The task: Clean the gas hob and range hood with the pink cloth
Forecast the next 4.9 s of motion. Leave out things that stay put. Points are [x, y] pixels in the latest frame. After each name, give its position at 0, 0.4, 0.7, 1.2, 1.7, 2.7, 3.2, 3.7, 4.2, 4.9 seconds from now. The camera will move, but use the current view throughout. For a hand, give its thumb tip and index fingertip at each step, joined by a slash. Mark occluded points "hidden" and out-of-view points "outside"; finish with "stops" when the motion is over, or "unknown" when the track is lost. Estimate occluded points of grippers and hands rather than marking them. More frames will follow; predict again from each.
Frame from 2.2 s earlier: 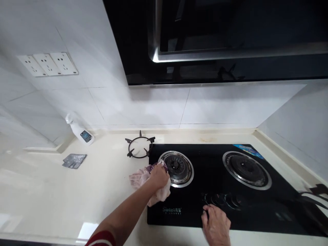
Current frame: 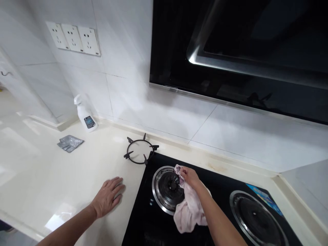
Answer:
pink cloth: [191, 207] [192, 199] [198, 219] [192, 234] [194, 211] hidden [179, 223] [193, 232] [199, 223] [193, 179]
right hand: [180, 172]/[180, 175] [176, 170]/[171, 170] [188, 187]/[184, 182] [180, 212]/[178, 206] [183, 174]/[180, 175] unknown

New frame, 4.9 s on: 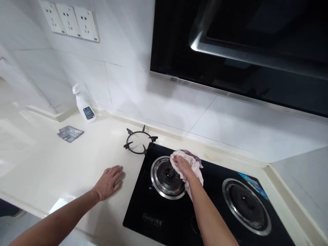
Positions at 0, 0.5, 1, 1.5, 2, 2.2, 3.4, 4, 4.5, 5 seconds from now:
pink cloth: [189, 167] [187, 166] [193, 195] [159, 192] [152, 189] [154, 168] [151, 190] [179, 203] [202, 203] [189, 208]
right hand: [177, 156]/[172, 159] [178, 164]/[176, 161] [177, 197]/[173, 191] [147, 175]/[151, 165] [151, 173]/[150, 176] [162, 161]/[161, 161] [159, 203]/[159, 199] [168, 192]/[167, 182] [222, 203]/[225, 201] [220, 223]/[219, 217]

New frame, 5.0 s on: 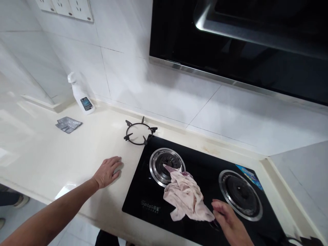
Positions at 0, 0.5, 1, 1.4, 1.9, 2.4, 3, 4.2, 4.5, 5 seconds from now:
pink cloth: [186, 196] [184, 197] [182, 192] [184, 167] [178, 155] [192, 190] [174, 193] [179, 200] [182, 197] [180, 202]
right hand: [214, 210]/[213, 204] [188, 180]/[187, 178] [179, 160]/[177, 163] [165, 149]/[164, 154] [160, 153]/[159, 155] [179, 174]/[180, 175] [147, 173]/[148, 168] [183, 168]/[183, 169] [189, 173]/[195, 167] [174, 189]/[173, 181]

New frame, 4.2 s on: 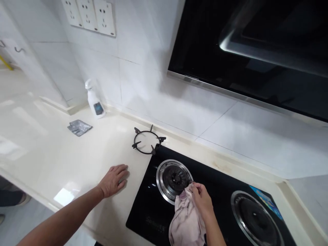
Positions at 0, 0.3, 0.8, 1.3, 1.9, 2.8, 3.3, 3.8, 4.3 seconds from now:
pink cloth: [187, 220] [191, 216] [188, 223] [149, 203] [162, 203] [166, 206] [166, 206] [161, 203] [170, 208]
right hand: [193, 184]/[192, 185] [200, 190]/[205, 184] [181, 206]/[181, 197] [151, 183]/[149, 177] [195, 201]/[192, 200] [207, 202]/[201, 197] [219, 217]/[218, 217] [182, 206]/[185, 200] [189, 174]/[187, 172]

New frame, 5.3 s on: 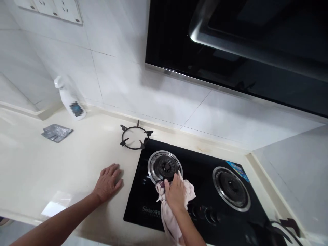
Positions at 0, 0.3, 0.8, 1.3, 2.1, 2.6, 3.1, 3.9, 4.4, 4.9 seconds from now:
pink cloth: [174, 204] [167, 207] [168, 182] [171, 185] [163, 174] [162, 173] [170, 187] [170, 173] [171, 173] [170, 169]
right hand: [166, 180]/[173, 174] [163, 190]/[166, 182] [167, 159]/[166, 155] [161, 176]/[170, 168] [163, 160]/[168, 155] [155, 172]/[156, 166] [167, 194]/[167, 186] [162, 164]/[166, 158] [164, 162]/[166, 156] [161, 161]/[167, 154]

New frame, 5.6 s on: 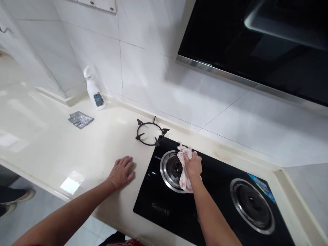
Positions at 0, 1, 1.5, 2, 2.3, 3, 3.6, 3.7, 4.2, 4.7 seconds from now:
pink cloth: [186, 168] [169, 177] [186, 197] [195, 177] [198, 181] [193, 195] [195, 215] [196, 213] [193, 169] [196, 190]
right hand: [187, 153]/[193, 154] [167, 172]/[167, 162] [192, 193]/[189, 183] [184, 159]/[181, 155] [191, 167]/[189, 162] [190, 176]/[192, 166] [194, 196]/[191, 198] [201, 191]/[198, 195] [181, 156]/[183, 153] [188, 182]/[192, 182]

